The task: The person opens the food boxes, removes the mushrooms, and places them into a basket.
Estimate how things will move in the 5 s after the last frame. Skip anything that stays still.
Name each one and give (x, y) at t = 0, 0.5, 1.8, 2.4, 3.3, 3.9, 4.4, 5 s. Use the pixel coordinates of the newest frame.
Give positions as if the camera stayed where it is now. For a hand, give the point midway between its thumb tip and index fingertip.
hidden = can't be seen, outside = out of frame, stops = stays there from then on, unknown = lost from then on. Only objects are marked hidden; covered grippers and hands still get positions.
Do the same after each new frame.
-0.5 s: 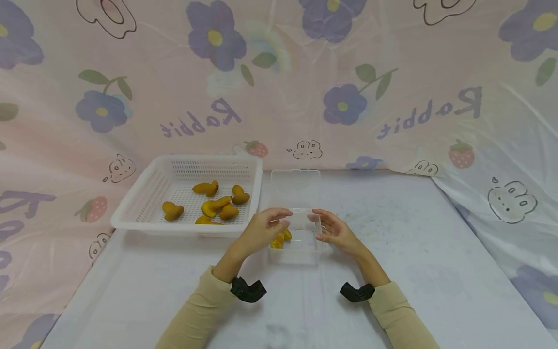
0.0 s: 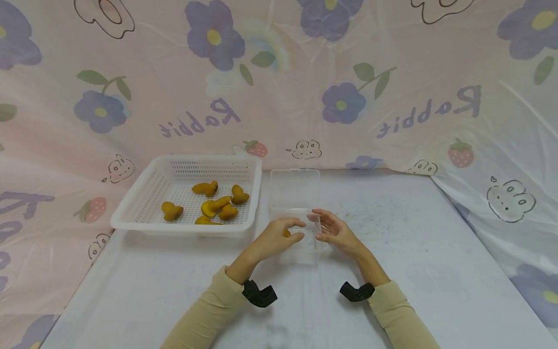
yellow mushroom: (285, 235) (299, 246) (298, 244) (299, 242) (299, 233) (293, 218) (287, 210) (270, 200)
left hand: (308, 231) (309, 231) (302, 242) (305, 242) (304, 232) (298, 218) (293, 207) (274, 198)

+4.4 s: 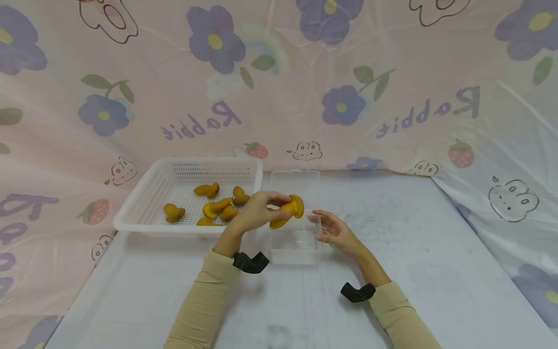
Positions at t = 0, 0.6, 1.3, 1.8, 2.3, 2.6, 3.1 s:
yellow mushroom: (288, 210) (271, 201) (249, 190) (232, 184) (217, 181) (209, 181) (195, 183)
left hand: (293, 208) (275, 199) (252, 187) (233, 181) (217, 177) (208, 177) (193, 180)

